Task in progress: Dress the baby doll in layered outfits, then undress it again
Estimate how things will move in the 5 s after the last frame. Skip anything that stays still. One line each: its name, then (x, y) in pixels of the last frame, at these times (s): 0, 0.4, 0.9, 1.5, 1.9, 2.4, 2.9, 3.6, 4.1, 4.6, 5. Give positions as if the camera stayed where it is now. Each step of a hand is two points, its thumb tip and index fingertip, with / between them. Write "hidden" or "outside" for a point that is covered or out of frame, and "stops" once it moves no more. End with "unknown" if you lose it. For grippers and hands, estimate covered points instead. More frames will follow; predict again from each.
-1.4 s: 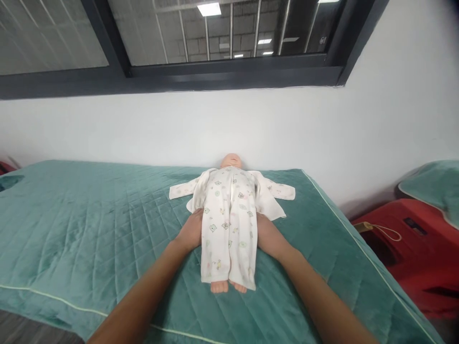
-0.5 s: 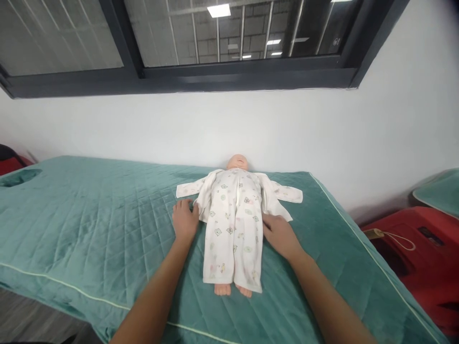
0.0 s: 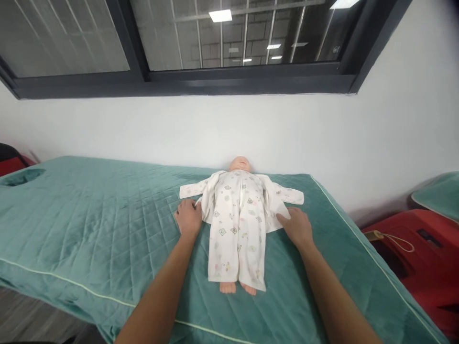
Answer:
left hand: (198, 203)/(196, 206) (202, 187)/(202, 194) (226, 175)/(230, 175) (233, 170)/(235, 173) (237, 166)/(239, 168) (238, 169)/(238, 166) (234, 174)/(241, 175) (238, 180)/(239, 183) (238, 178)/(236, 179) (238, 180)/(237, 177) (236, 185)/(237, 184)
right hand: (280, 214)/(284, 214) (272, 195)/(276, 195) (248, 171)/(249, 175) (241, 169)/(243, 173) (241, 166)/(240, 170) (235, 172)/(238, 172) (236, 174)/(240, 173) (242, 179)/(242, 182) (237, 181)/(241, 181) (240, 188)/(240, 181) (248, 197)/(247, 196)

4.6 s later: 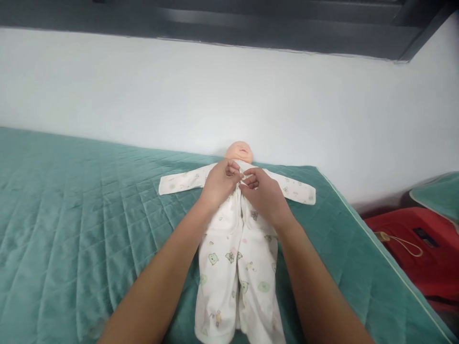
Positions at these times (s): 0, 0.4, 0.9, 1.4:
left hand: (242, 177)/(239, 173) (239, 183)/(240, 182) (242, 200)/(243, 204) (244, 198)/(244, 201)
right hand: (245, 188)/(243, 178) (255, 201)/(255, 201) (256, 204)/(259, 210) (247, 201)/(247, 202)

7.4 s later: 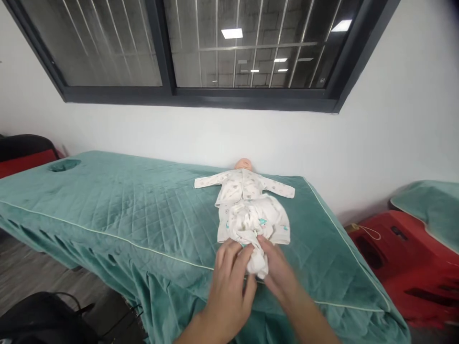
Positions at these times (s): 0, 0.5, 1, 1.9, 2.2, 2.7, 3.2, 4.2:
white baby garment with teal print: (252, 229) (287, 235) (319, 240) (320, 229) stops

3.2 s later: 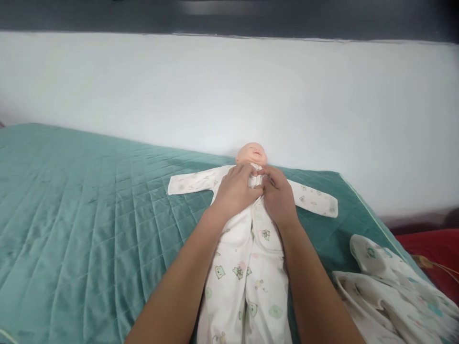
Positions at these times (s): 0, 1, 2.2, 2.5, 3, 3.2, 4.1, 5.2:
white patterned baby jacket: (252, 202) (250, 204) (247, 192) (242, 192) (240, 192) (234, 196) (221, 206) (252, 194)
left hand: (258, 188)/(258, 179) (260, 209)/(253, 210) (216, 177)/(217, 173) (195, 174)/(195, 174) (197, 178)/(194, 177) (198, 179)/(195, 177) (192, 182)/(201, 175) (211, 187)/(221, 165)
right hand: (267, 180)/(257, 176) (262, 205)/(258, 209) (278, 184)/(278, 175) (280, 190)/(276, 178) (284, 183)/(285, 170) (240, 177)/(238, 166) (218, 177)/(214, 172) (287, 194)/(279, 180)

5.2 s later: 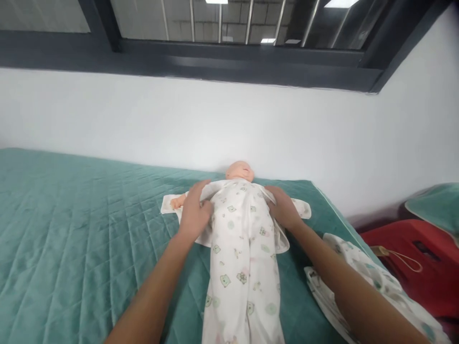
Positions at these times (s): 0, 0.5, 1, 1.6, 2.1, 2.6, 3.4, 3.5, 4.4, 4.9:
baby doll: (242, 220) (238, 216) (228, 215) (222, 213) (227, 219) (241, 216) stops
white patterned baby jacket: (240, 207) (247, 208) (266, 214) (267, 214) (239, 210) stops
white patterned baby trousers: (244, 266) (244, 266) (244, 266) (244, 266) (244, 266) (244, 266) (242, 262) (242, 263) (246, 281) (245, 291)
left hand: (203, 204)/(210, 184) (272, 201)/(271, 200) (263, 199)/(268, 198) (258, 189)/(262, 186) (264, 194)/(266, 188) (214, 191)/(214, 198) (241, 196)/(235, 183) (243, 196)/(238, 185) (242, 208)/(235, 218) (228, 226)/(223, 232)
right hand: (270, 204)/(262, 192) (279, 197)/(278, 186) (286, 197)/(283, 186) (289, 196)/(287, 187) (304, 187)/(305, 185) (255, 200)/(254, 191) (248, 205)/(249, 187) (245, 210)/(249, 186) (251, 210)/(267, 222) (271, 229)/(284, 244)

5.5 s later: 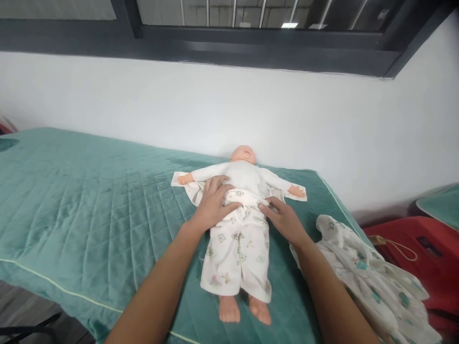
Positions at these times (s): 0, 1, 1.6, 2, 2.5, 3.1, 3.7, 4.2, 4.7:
white patterned baby trousers: (238, 243) (237, 249) (235, 236) (237, 239) (236, 248) (236, 252) (237, 245) (236, 254) (233, 260)
left hand: (240, 204)/(235, 192) (218, 204)/(217, 208) (214, 200)/(222, 194) (236, 208)/(230, 194) (225, 218)/(223, 216) (228, 225)/(222, 218) (222, 230)/(218, 230) (224, 242)/(226, 227) (230, 300)/(233, 254)
right hand: (260, 205)/(264, 211) (258, 211)/(274, 222) (256, 210)/(256, 204) (256, 220)/(255, 212) (252, 218)/(261, 221) (257, 235)/(269, 246) (258, 230)/(257, 225) (250, 268)/(249, 254) (249, 301)/(243, 271)

